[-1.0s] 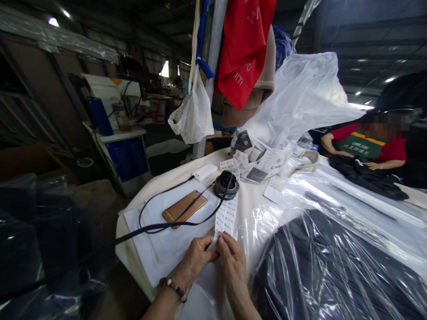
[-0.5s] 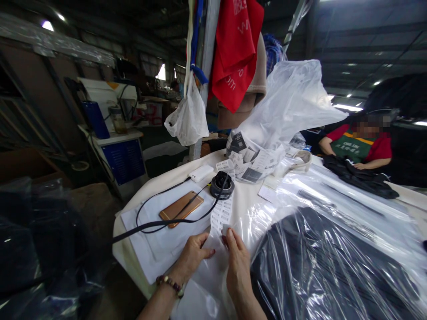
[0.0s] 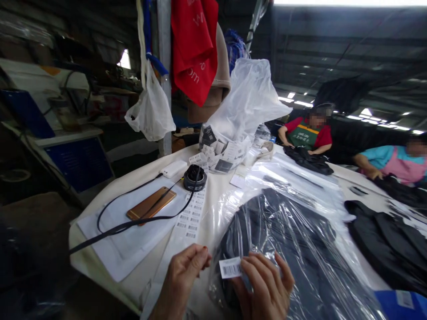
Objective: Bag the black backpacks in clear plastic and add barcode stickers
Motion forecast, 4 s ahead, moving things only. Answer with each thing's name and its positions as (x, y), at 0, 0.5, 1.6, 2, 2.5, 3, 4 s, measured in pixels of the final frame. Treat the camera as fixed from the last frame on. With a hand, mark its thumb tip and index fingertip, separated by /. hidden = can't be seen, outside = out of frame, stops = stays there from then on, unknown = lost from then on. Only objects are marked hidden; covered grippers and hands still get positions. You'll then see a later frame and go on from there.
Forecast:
white barcode sticker: (230, 268) (263, 290) (333, 265) (324, 224) (300, 221) (296, 224) (293, 224)
left hand: (206, 251)/(205, 262) (258, 280)/(250, 292) (306, 260)/(303, 259) (323, 270)/(308, 243) unknown
right hand: (237, 274)/(240, 265) (272, 305)/(276, 295) (343, 268)/(339, 275) (327, 222)/(323, 228) (301, 220)/(301, 224) (296, 221)/(296, 224) (299, 222)/(297, 219)

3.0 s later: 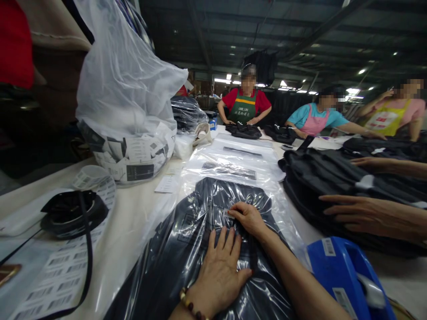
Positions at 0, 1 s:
right hand: (229, 211)/(230, 215) (233, 210)/(232, 206)

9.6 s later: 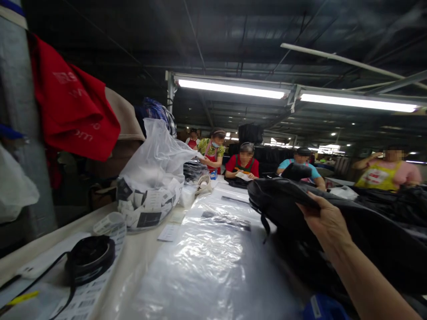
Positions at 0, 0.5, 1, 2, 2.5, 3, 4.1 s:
black backpack: (347, 240) (266, 288) outside outside outside outside (209, 293)

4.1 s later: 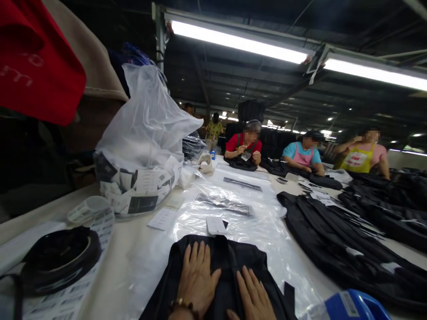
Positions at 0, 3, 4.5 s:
black backpack: (222, 289) (222, 317) (222, 317)
black and white hang tags: (216, 226) (215, 256) (227, 289)
left hand: (216, 270)/(209, 248) (208, 259)/(207, 254) (222, 252)/(218, 255)
right hand: (232, 309)/(232, 279) (234, 249)/(225, 255) (231, 292)/(229, 272)

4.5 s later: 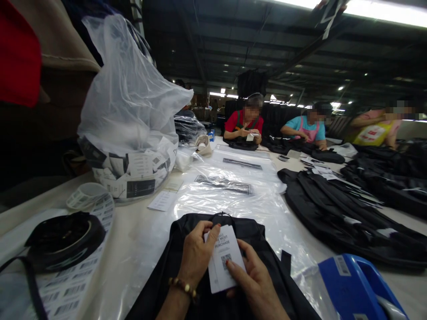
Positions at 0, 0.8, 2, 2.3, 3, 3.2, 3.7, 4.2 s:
black and white hang tags: (224, 259) (208, 253) (193, 259) (192, 265) (196, 277) (200, 278) (228, 269) (216, 282)
left hand: (218, 227)/(216, 230) (207, 225)/(203, 229) (195, 230)/(190, 233) (197, 235)/(190, 238) (203, 243)/(201, 244) (207, 243)/(205, 246) (199, 240)/(197, 240) (202, 241)/(195, 239)
right hand: (227, 261)/(227, 244) (221, 219)/(216, 218) (213, 219)/(215, 221) (210, 223)/(207, 225) (218, 224)/(212, 219) (211, 254)/(216, 241) (230, 256)/(230, 240) (219, 270)/(221, 254)

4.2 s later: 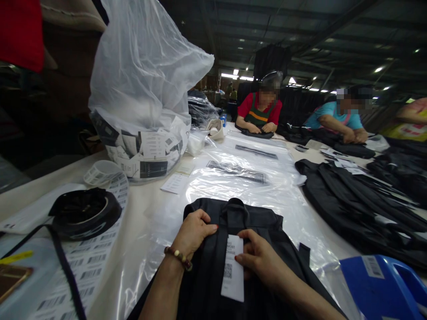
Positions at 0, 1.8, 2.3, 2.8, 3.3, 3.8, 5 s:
black and white hang tags: (234, 268) hidden hidden (239, 246) (222, 252) (241, 259) (222, 260)
left hand: (218, 226)/(211, 223) (214, 222)/(212, 225) (214, 221)/(211, 225) (216, 225)/(212, 221) (217, 231)/(213, 221) (220, 236)/(214, 222) (216, 229)/(208, 223)

